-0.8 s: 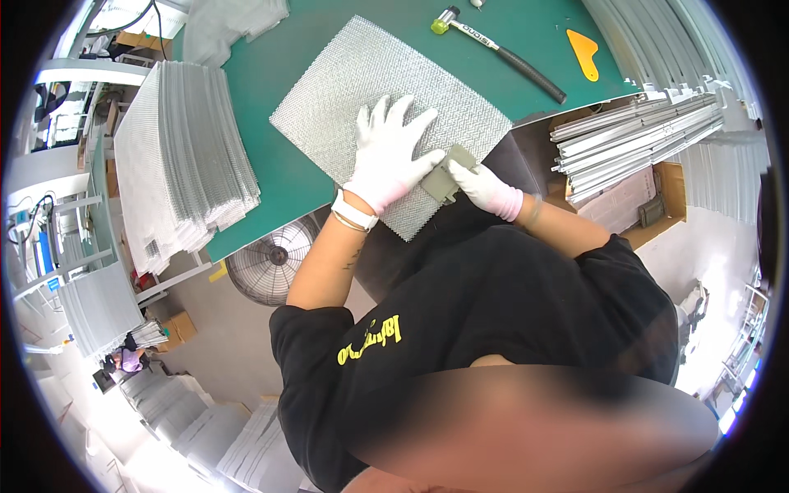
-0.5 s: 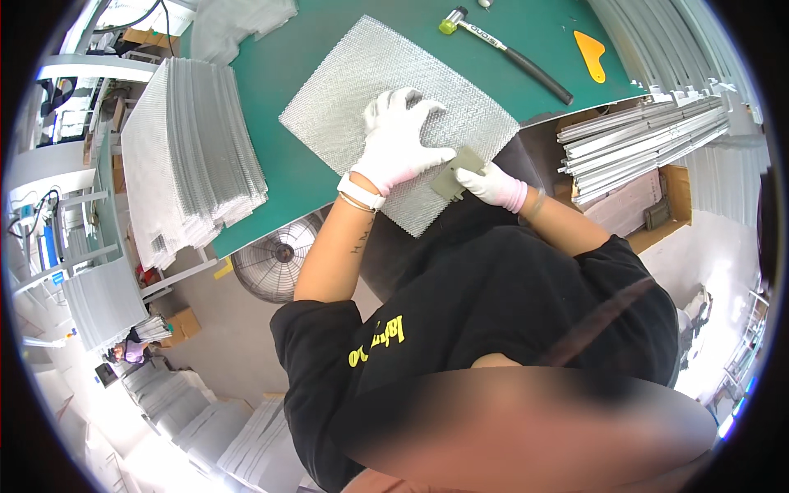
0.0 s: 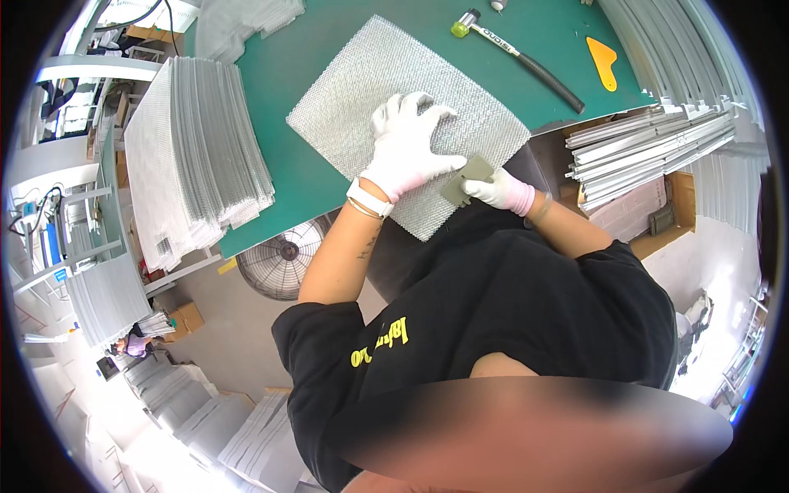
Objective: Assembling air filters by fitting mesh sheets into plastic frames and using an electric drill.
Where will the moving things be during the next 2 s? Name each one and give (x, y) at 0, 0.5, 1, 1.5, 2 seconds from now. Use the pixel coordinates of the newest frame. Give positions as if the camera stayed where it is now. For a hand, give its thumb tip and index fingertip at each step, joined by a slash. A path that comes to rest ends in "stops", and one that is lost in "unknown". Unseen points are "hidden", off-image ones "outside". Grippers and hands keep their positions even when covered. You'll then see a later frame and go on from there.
right hand: (462, 185)/(453, 176) (461, 191)/(454, 182) (460, 196)/(452, 185) stops

